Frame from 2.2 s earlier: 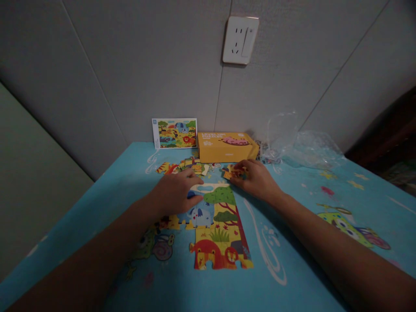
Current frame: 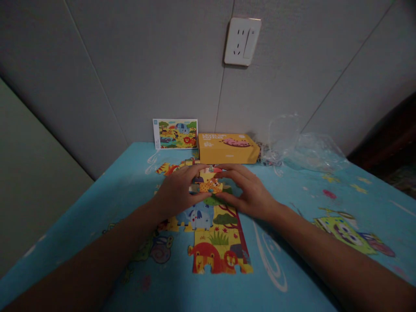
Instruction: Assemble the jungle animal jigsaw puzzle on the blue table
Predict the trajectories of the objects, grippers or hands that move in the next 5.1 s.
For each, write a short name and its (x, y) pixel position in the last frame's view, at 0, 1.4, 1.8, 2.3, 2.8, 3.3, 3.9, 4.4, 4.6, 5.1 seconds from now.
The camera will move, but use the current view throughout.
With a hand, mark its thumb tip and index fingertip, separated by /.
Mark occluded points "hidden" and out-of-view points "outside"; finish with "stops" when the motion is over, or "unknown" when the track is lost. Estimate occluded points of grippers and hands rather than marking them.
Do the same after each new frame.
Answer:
orange giraffe puzzle piece: (209, 180) (220, 172) (220, 172) (220, 172) hidden hidden hidden hidden hidden hidden
yellow puzzle piece with hippo in pond: hidden (240, 173) (244, 179) (217, 188) (215, 178) (211, 180) (210, 179) (213, 183) (211, 187) (211, 180)
left hand: (208, 192)/(207, 168) (206, 190)/(205, 164) (207, 190)/(207, 165) (213, 200)/(214, 171) (205, 179)/(214, 181) (212, 193)/(215, 160) (206, 186)/(210, 166) (207, 190)/(211, 177) (210, 200)/(213, 188) (207, 194)/(211, 166)
right hand: (219, 195)/(216, 178) (238, 173)/(238, 170) (244, 163)/(242, 164) (220, 189)/(216, 192) (223, 177)/(220, 176) (221, 180)/(230, 180) (220, 183)/(229, 182) (216, 189)/(224, 186) (214, 187)/(220, 186) (219, 186)/(221, 185)

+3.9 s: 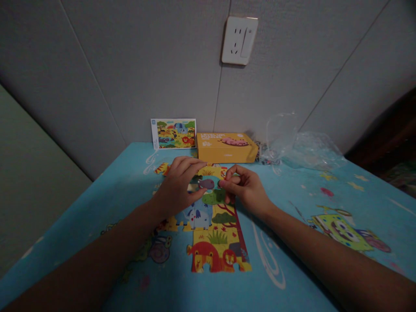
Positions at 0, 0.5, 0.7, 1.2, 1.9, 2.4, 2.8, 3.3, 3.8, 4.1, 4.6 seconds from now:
yellow puzzle piece with hippo in pond: (209, 179) (212, 182) (210, 186) (210, 180) (210, 178) (238, 171) (242, 171) hidden hidden hidden hidden
left hand: (204, 186)/(208, 166) (205, 190)/(209, 176) (208, 200)/(211, 188) (206, 193)/(209, 166) (205, 186)/(209, 163) (202, 185)/(206, 159) (202, 185)/(207, 164) (203, 187)/(210, 167) (194, 180)/(194, 162) (191, 178)/(189, 167) (188, 175)/(186, 174)
right hand: (218, 182)/(228, 181) (214, 188)/(223, 185) (213, 186)/(218, 185) (217, 185)/(220, 185) (222, 179)/(225, 178) (232, 172)/(236, 167) (239, 175)/(246, 166) (254, 160)/(253, 169) (229, 175)/(230, 177) (228, 178)/(227, 179) (223, 182)/(221, 184)

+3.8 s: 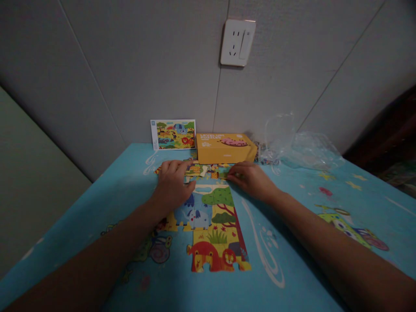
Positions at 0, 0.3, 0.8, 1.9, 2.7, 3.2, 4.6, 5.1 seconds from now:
yellow tree trunk puzzle piece: hidden (191, 170) (191, 171) (193, 173) (212, 176) (211, 177) hidden hidden
green and blue puzzle piece: hidden hidden hidden hidden hidden hidden (210, 187) (229, 168)
left hand: (193, 180)/(194, 163) (191, 179)/(188, 167) (188, 176)/(186, 174) (196, 181)/(194, 164) (206, 185)/(210, 163) (204, 179)/(204, 177) (201, 184)/(210, 176) (185, 172)/(185, 164)
right hand: (229, 176)/(229, 178) (227, 178)/(227, 180) (223, 182)/(221, 184) (221, 183)/(218, 182) (216, 183)/(222, 187) (216, 184)/(219, 185) (215, 187)/(218, 192) (234, 164)/(234, 168)

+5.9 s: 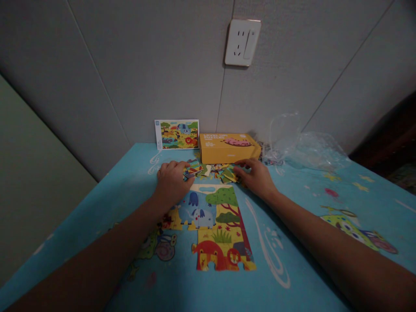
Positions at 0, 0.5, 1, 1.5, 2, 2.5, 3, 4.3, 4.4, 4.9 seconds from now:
blue puzzle piece with orange stripes: (192, 170) (211, 167) (228, 171) (231, 173) hidden hidden hidden hidden hidden hidden
purple and yellow puzzle piece: hidden hidden (212, 181) (213, 181) (228, 172) (231, 175) hidden hidden hidden hidden
green and cream foliage puzzle piece: hidden hidden hidden hidden (204, 171) (204, 171) (204, 171) (231, 167) (230, 168) (229, 172)
left hand: (190, 176)/(189, 167) (201, 180)/(203, 160) (208, 192)/(215, 165) (208, 191)/(216, 165) (203, 179)/(206, 160) (196, 179)/(199, 168) (196, 178)/(197, 175) (180, 165)/(179, 157) (188, 171)/(182, 162) (192, 176)/(188, 162)
right hand: (235, 168)/(235, 165) (226, 173)/(223, 169) (232, 168)/(233, 170) (238, 165)/(241, 164) (235, 167)/(234, 161) (238, 168)/(236, 167) (234, 170)/(232, 172) (240, 163)/(240, 171) (238, 164)/(239, 171) (237, 166)/(238, 166)

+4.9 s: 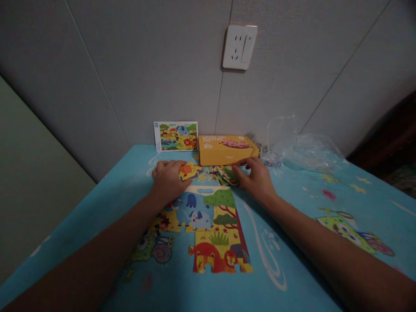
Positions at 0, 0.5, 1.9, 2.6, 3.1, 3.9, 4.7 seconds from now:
lion body corner puzzle piece: (189, 171) (217, 171) (229, 226) (236, 259) (235, 281) (237, 288) (241, 293)
left hand: (191, 178)/(186, 163) (206, 181)/(208, 162) (215, 231)/(213, 225) (206, 272)/(231, 217) (206, 267)/(228, 218) (222, 287)/(231, 217) (227, 295)/(233, 221)
right hand: (235, 168)/(236, 168) (222, 177)/(227, 185) (228, 217)/(237, 218) (236, 254)/(247, 245) (234, 271)/(245, 261) (246, 279)/(261, 257) (249, 289)/(264, 262)

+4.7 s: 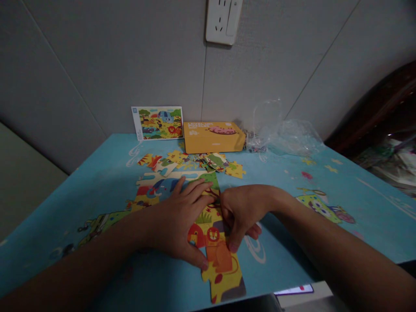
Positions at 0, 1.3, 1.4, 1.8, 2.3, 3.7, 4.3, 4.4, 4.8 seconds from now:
cream puzzle piece with treetop: hidden hidden hidden hidden (167, 167) (166, 165) (183, 162) (186, 167) (184, 160)
left hand: (209, 276)/(218, 206) (192, 215)/(204, 190) (182, 185)/(194, 176) (140, 161)/(144, 152) (168, 164)/(161, 156) (172, 168)/(156, 157) (186, 172)/(181, 149) (189, 176)/(189, 152) (184, 167)/(183, 149)
right hand: (230, 267)/(246, 241) (220, 237)/(207, 237) (207, 212)/(201, 214) (204, 192)/(201, 197) (205, 192)/(202, 197) (205, 192)/(199, 192) (200, 185)/(199, 186) (199, 180)/(199, 184) (207, 167)/(209, 175)

